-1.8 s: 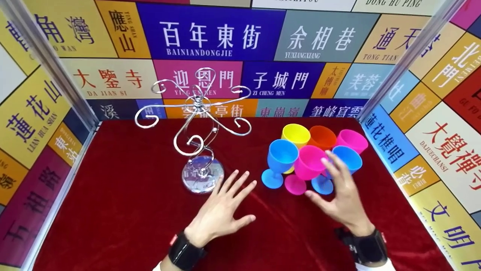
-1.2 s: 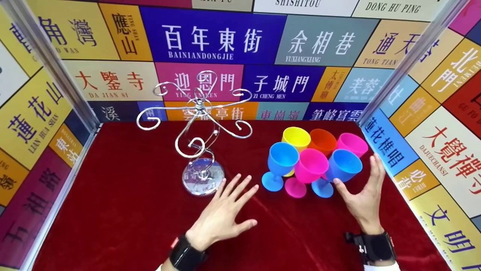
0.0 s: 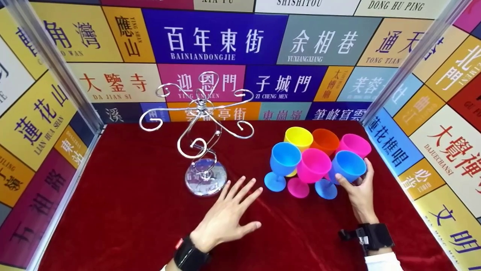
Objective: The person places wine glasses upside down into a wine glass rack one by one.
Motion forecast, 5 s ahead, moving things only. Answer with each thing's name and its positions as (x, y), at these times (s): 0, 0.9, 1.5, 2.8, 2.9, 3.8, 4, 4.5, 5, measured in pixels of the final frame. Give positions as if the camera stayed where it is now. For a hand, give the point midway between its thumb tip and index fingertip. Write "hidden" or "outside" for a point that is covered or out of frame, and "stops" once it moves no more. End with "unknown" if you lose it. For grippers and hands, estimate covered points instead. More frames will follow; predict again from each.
blue plastic wine glass: (344, 169) (345, 173) (348, 177) (334, 175) (329, 175) (293, 175) (286, 175) (272, 178) (270, 180)
right hand: (355, 163) (352, 166) (354, 167) (340, 164) (334, 164) (295, 166) (289, 165) (277, 167) (274, 171)

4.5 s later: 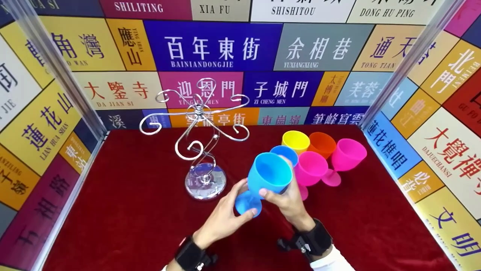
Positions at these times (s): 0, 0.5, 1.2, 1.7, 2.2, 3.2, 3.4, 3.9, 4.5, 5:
blue plastic wine glass: (266, 179) (265, 181) (261, 181) (262, 181) (260, 180) (258, 191) (258, 196) (255, 207) (254, 210) (254, 203)
left hand: (258, 191) (259, 201) (252, 201) (250, 199) (245, 196) (234, 195) (231, 197) (224, 198) (224, 190) (231, 180)
right hand: (272, 169) (270, 173) (267, 173) (269, 174) (280, 169) (291, 167) (290, 167) (284, 172) (268, 185) (259, 192)

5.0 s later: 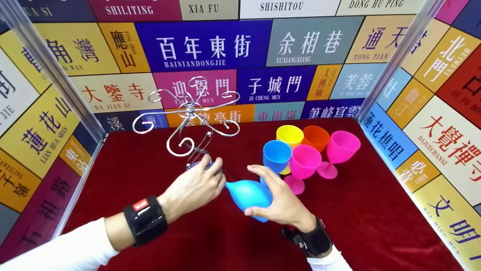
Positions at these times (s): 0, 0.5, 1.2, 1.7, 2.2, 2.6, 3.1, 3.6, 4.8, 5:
blue plastic wine glass: (247, 196) (244, 197) (244, 194) (246, 196) (249, 190) (250, 186) (254, 181) (259, 177) (248, 182) (247, 183)
left hand: (225, 175) (225, 175) (230, 174) (235, 183) (239, 188) (235, 192) (235, 189) (239, 182) (254, 184) (253, 183)
right hand: (251, 185) (243, 193) (244, 193) (244, 194) (246, 187) (249, 183) (253, 179) (260, 173) (252, 176) (252, 177)

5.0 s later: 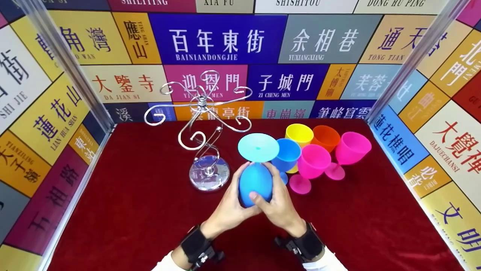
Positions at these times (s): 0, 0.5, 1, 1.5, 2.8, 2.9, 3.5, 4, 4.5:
blue plastic wine glass: (256, 180) (254, 180) (250, 177) (230, 162) (203, 148) (201, 148) (194, 154) (190, 162) (193, 166)
left hand: (262, 180) (260, 181) (255, 176) (237, 161) (210, 145) (208, 146) (201, 152) (199, 159) (202, 164)
right hand: (261, 174) (258, 175) (262, 173) (264, 177) (262, 190) (262, 190) (265, 191) stops

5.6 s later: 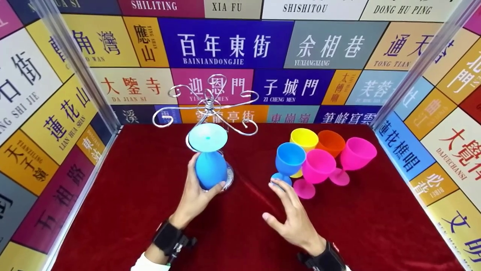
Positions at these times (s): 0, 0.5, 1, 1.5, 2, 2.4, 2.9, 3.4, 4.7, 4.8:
left hand: (218, 164) (215, 166) (208, 168) (208, 190) (263, 214) (267, 210) (270, 213) stops
right hand: (272, 195) (272, 195) (271, 196) (271, 196) (275, 196) (292, 190) (332, 169) (363, 151) (368, 153) (367, 153)

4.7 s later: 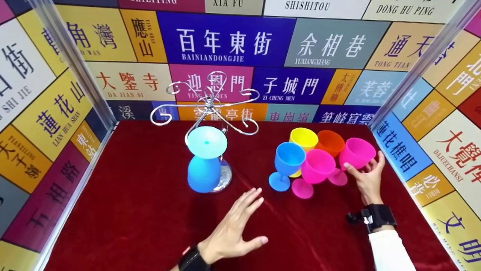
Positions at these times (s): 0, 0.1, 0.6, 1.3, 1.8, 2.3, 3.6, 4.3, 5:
pink plastic wine glass: (356, 156) (355, 155) (355, 155) (355, 155) (357, 154) (361, 157) (366, 161) (374, 166) (369, 172)
right hand: (367, 154) (366, 154) (359, 153) (357, 150) (360, 149) (364, 151) (370, 154) (377, 159) (370, 164)

